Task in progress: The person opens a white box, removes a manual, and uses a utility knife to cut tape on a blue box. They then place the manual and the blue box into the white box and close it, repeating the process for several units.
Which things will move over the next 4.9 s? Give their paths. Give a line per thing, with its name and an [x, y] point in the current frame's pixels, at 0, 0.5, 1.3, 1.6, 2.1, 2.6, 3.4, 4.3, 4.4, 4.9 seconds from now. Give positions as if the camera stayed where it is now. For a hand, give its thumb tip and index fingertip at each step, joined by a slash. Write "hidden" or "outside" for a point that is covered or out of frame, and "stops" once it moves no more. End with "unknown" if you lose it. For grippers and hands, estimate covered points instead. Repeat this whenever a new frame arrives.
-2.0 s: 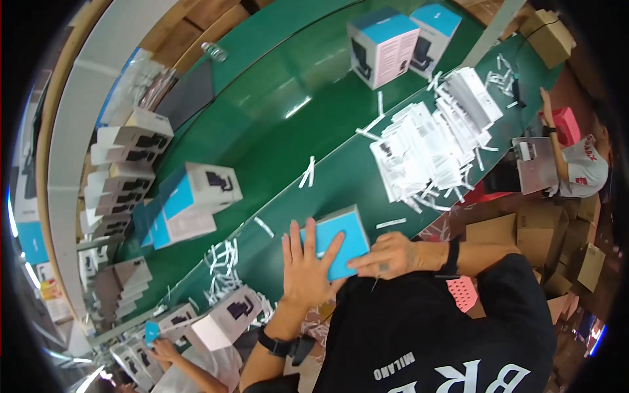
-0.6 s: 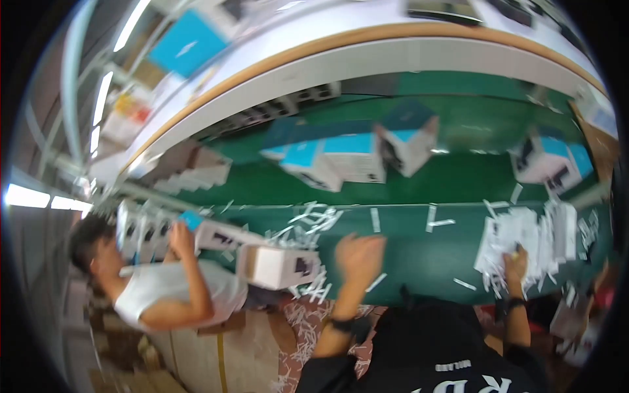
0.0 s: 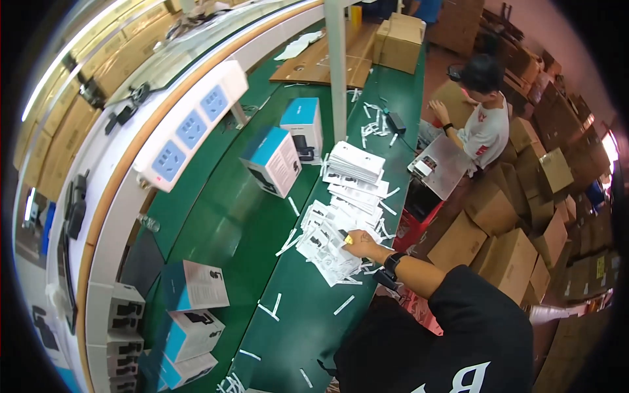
blue and white product box: [274, 376] [294, 323] [302, 314] [301, 314] [298, 315] [293, 321] [293, 330] [298, 348] [299, 350] [290, 357]
yellow utility knife: [347, 238] [367, 212] [327, 292] [295, 329] [292, 333] [289, 379] [309, 265] [329, 334] [350, 349] [342, 362]
left hand: outside [298, 359]/[286, 356] [344, 338]/[315, 325] [334, 339]/[317, 327] [331, 345]/[324, 335] [331, 346]/[327, 338] [332, 350]/[317, 341] [306, 362]/[299, 345] [305, 363]/[298, 346] [299, 368]/[293, 352]
right hand: [344, 247]/[350, 242] [366, 218]/[360, 202] [326, 314]/[311, 291] [301, 333]/[293, 323] [295, 340]/[300, 328] [295, 375]/[289, 366] [300, 278]/[293, 258] [328, 340]/[338, 342] [325, 343]/[336, 348] [314, 350]/[321, 356]

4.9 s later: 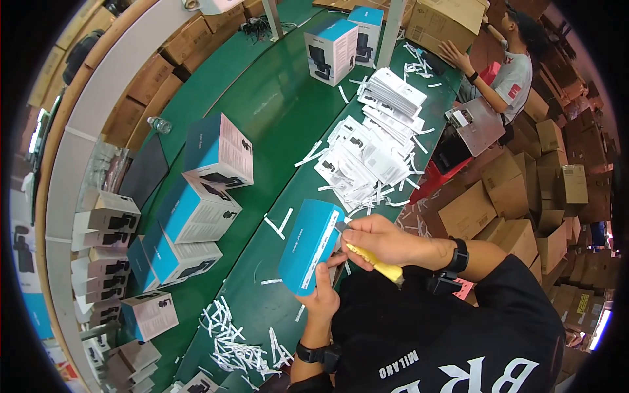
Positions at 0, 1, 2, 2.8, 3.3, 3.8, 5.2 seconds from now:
blue and white product box: [312, 247] [319, 226] [305, 234] [320, 233] [322, 234] [328, 233] [257, 240]
yellow utility knife: [372, 259] [386, 179] [296, 152] [347, 195] [374, 218] [385, 198] [410, 215]
left hand: [319, 263]/[315, 243] [331, 250]/[329, 239] [319, 297]/[297, 305] [383, 269]/[374, 251] [336, 276]/[319, 249] [336, 281]/[322, 249] [284, 287]/[247, 248]
right hand: [343, 238]/[349, 250] [366, 187]/[359, 140] [291, 174]/[276, 163] [360, 236]/[344, 216] [367, 243]/[351, 224] [380, 244]/[372, 241] [396, 201]/[389, 196]

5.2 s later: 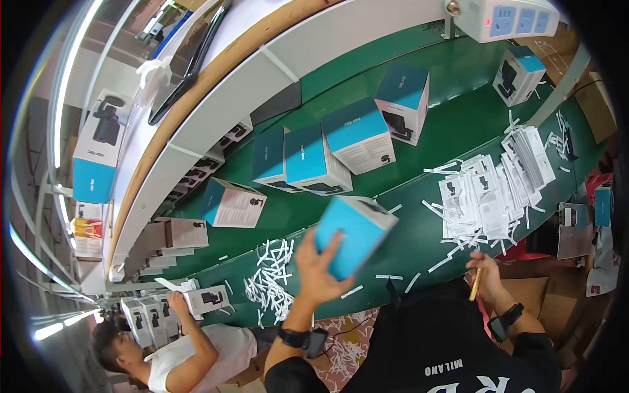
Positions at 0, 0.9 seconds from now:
blue and white product box: [352, 234] [260, 211]
yellow utility knife: [476, 282] [411, 296]
left hand: [348, 279]/[340, 237] [319, 247]/[314, 233]
right hand: [474, 263]/[472, 253] [406, 302]/[397, 284]

